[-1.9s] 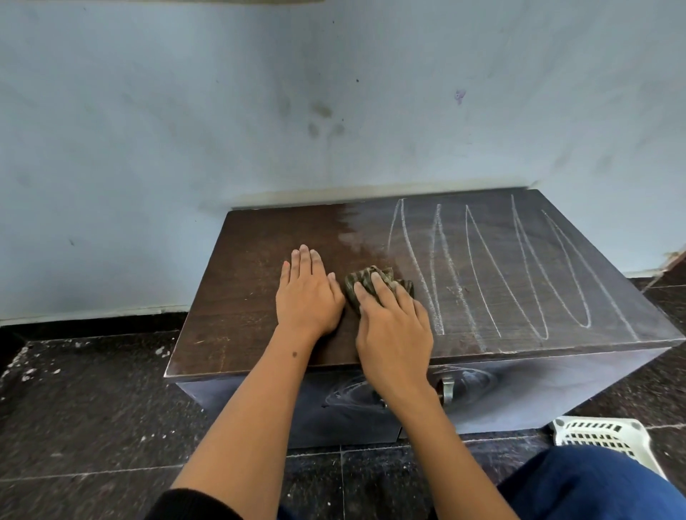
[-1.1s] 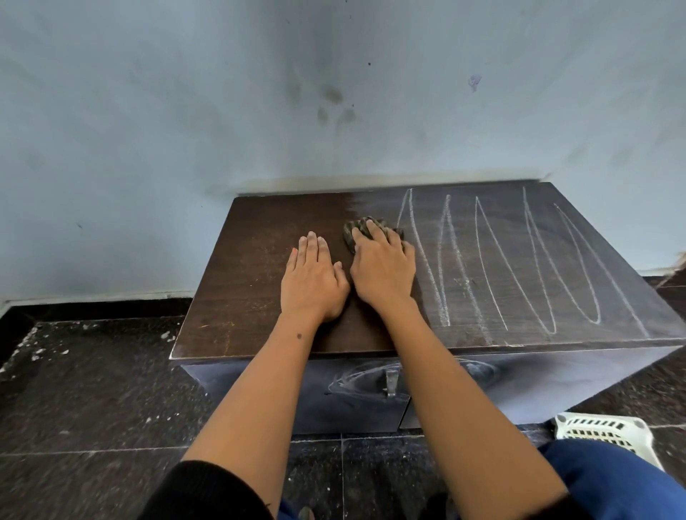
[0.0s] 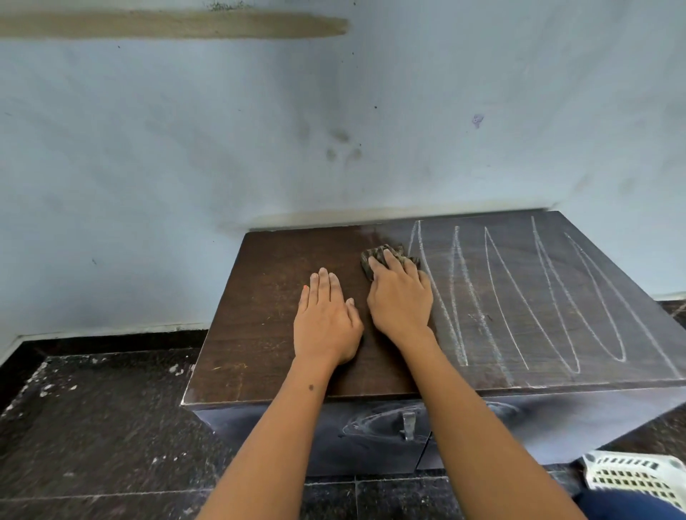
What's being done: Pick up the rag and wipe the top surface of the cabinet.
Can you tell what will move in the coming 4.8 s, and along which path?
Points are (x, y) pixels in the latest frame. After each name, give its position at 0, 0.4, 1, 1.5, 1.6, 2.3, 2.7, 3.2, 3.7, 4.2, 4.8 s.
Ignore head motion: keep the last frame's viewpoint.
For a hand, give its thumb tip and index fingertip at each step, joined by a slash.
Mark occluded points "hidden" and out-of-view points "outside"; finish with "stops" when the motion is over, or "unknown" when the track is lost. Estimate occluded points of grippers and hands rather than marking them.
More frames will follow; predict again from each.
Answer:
dark olive striped rag: (388, 261) (345, 223) (381, 220) (411, 220) (414, 220) (412, 236) (419, 252) (443, 314) (436, 299) (433, 307) (439, 328)
left hand: (347, 295)/(329, 267) (350, 295)/(330, 265) (348, 294)/(330, 265) (353, 289)/(334, 261) (372, 284)/(350, 257) (389, 292)/(370, 263) (388, 291)/(369, 263) (388, 292)/(369, 264) (388, 293)/(369, 265) (387, 293)/(369, 266) (390, 301)/(370, 274)
right hand: (376, 272)/(373, 252) (335, 238)/(330, 218) (365, 233)/(369, 215) (405, 228)/(402, 211) (407, 230)/(406, 210) (403, 245)/(397, 226) (410, 264)/(404, 244) (437, 346)/(425, 325) (426, 324)/(418, 299) (425, 333)/(415, 311) (432, 362)/(417, 337)

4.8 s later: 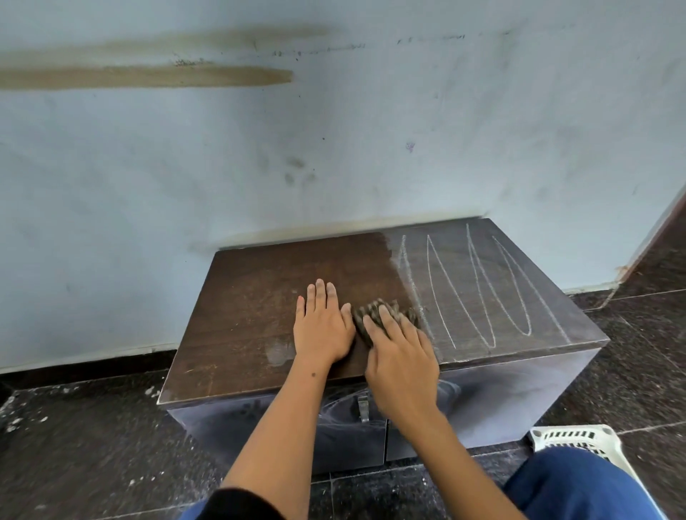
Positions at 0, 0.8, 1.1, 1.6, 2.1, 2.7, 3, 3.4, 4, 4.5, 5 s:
dark olive striped rag: (383, 319) (383, 311) (331, 309) (302, 305) (407, 319) (425, 314) (414, 283) (423, 289) (422, 286) (419, 288) (425, 292)
left hand: (344, 302)/(327, 280) (341, 326)/(325, 298) (253, 325)/(241, 311) (278, 294)/(265, 285) (378, 303)/(356, 287) (384, 287)/(360, 270) (383, 292)/(360, 273) (387, 293)/(369, 271) stops
right hand: (375, 347)/(366, 330) (372, 335)/(365, 310) (310, 338)/(311, 305) (279, 334)/(276, 295) (390, 348)/(384, 325) (420, 333)/(404, 311) (407, 296)/(399, 274) (418, 302)/(409, 281) (414, 296)/(407, 279) (413, 297)/(403, 280) (418, 303)/(409, 287)

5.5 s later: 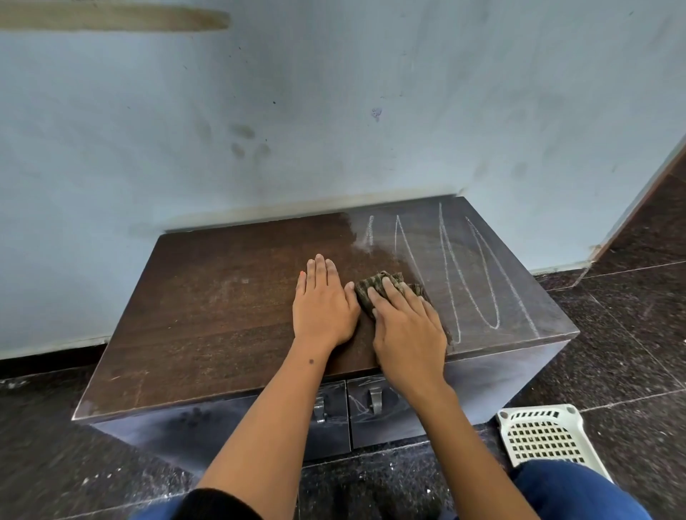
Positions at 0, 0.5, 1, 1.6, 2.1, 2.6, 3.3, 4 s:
dark olive striped rag: (388, 293) (379, 270) (362, 222) (366, 220) (339, 215) (336, 210) (398, 240) (401, 223)
left hand: (346, 280)/(325, 255) (347, 280)/(326, 257) (347, 279)/(327, 254) (346, 278)/(327, 254) (345, 279)/(327, 255) (346, 280)/(327, 253) (346, 281)/(328, 255) (397, 278)/(377, 251)
right hand: (381, 312)/(373, 292) (371, 281)/(365, 264) (352, 231)/(348, 216) (359, 226)/(355, 210) (337, 219)/(332, 206) (326, 221)/(321, 204) (394, 248)/(385, 232) (398, 232)/(389, 219)

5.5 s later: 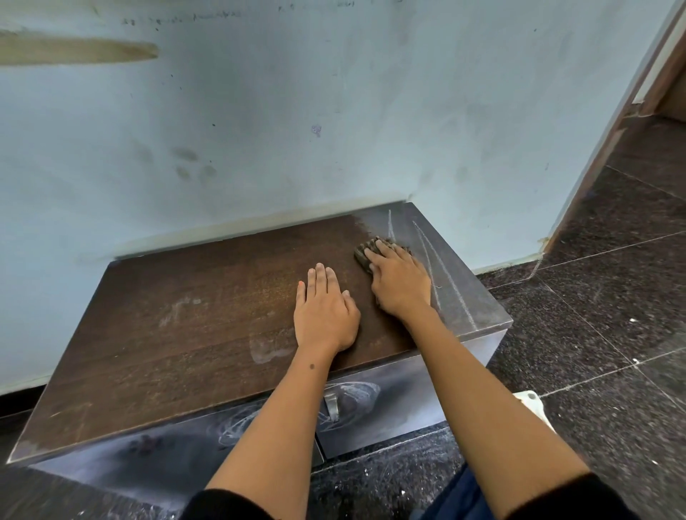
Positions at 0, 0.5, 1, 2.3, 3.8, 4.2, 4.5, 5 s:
dark olive striped rag: (379, 254) (397, 285) (420, 291) (414, 277) (366, 224) (367, 224) (399, 202) (336, 218)
left hand: (344, 288)/(326, 262) (344, 287)/(325, 261) (342, 288)/(326, 263) (345, 288)/(326, 263) (361, 280)/(342, 256) stops
right hand: (373, 263)/(365, 248) (394, 298)/(381, 278) (418, 305)/(408, 279) (415, 287)/(400, 270) (368, 230)/(358, 218) (371, 230)/(359, 220) (399, 209)/(390, 198) (338, 225)/(328, 214)

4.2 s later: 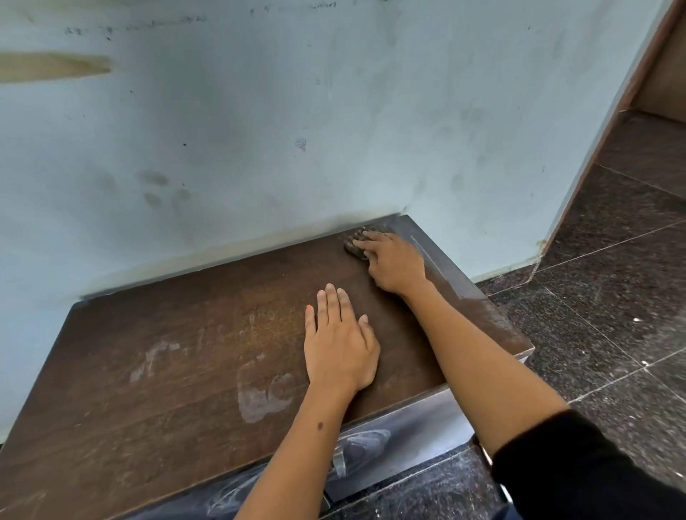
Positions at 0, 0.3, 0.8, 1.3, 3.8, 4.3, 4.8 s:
dark olive striped rag: (362, 242) (394, 215) (327, 238) (419, 240) hidden (381, 330) (235, 385)
left hand: (363, 317)/(339, 283) (362, 315)/(338, 280) (360, 314)/(336, 282) (360, 311)/(337, 282) (71, 434)/(59, 397) (140, 499)/(114, 450) (12, 491)/(41, 442)
right hand: (367, 249)/(353, 239) (395, 224)/(384, 212) (331, 245)/(318, 233) (421, 249)/(409, 234) (60, 428)/(87, 386) (370, 355)/(365, 317) (206, 418)/(212, 366)

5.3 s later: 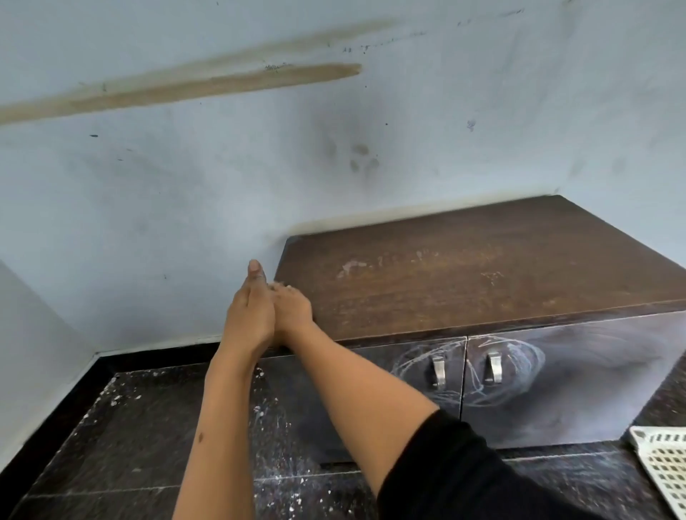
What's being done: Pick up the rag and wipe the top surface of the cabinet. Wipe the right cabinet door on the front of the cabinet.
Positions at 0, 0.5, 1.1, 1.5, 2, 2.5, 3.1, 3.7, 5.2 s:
dark olive striped rag: (281, 287) (436, 236) (504, 263) (287, 299) (293, 249) (447, 210) (418, 252) (498, 278) (572, 326)
left hand: (255, 261)/(264, 265) (346, 293)/(335, 288) (300, 303)/(294, 299) (270, 287)/(280, 289) (296, 270)/(295, 269) (344, 288)/(324, 278) (334, 272)/(325, 266) (418, 299)/(404, 296) (443, 344)/(412, 311)
right hand: (256, 306)/(260, 284) (432, 248)/(435, 227) (484, 277)/(489, 261) (268, 311)/(272, 286) (286, 260)/(283, 247) (448, 216)/(446, 210) (405, 267)/(406, 255) (502, 285)/(485, 268) (558, 348)/(559, 325)

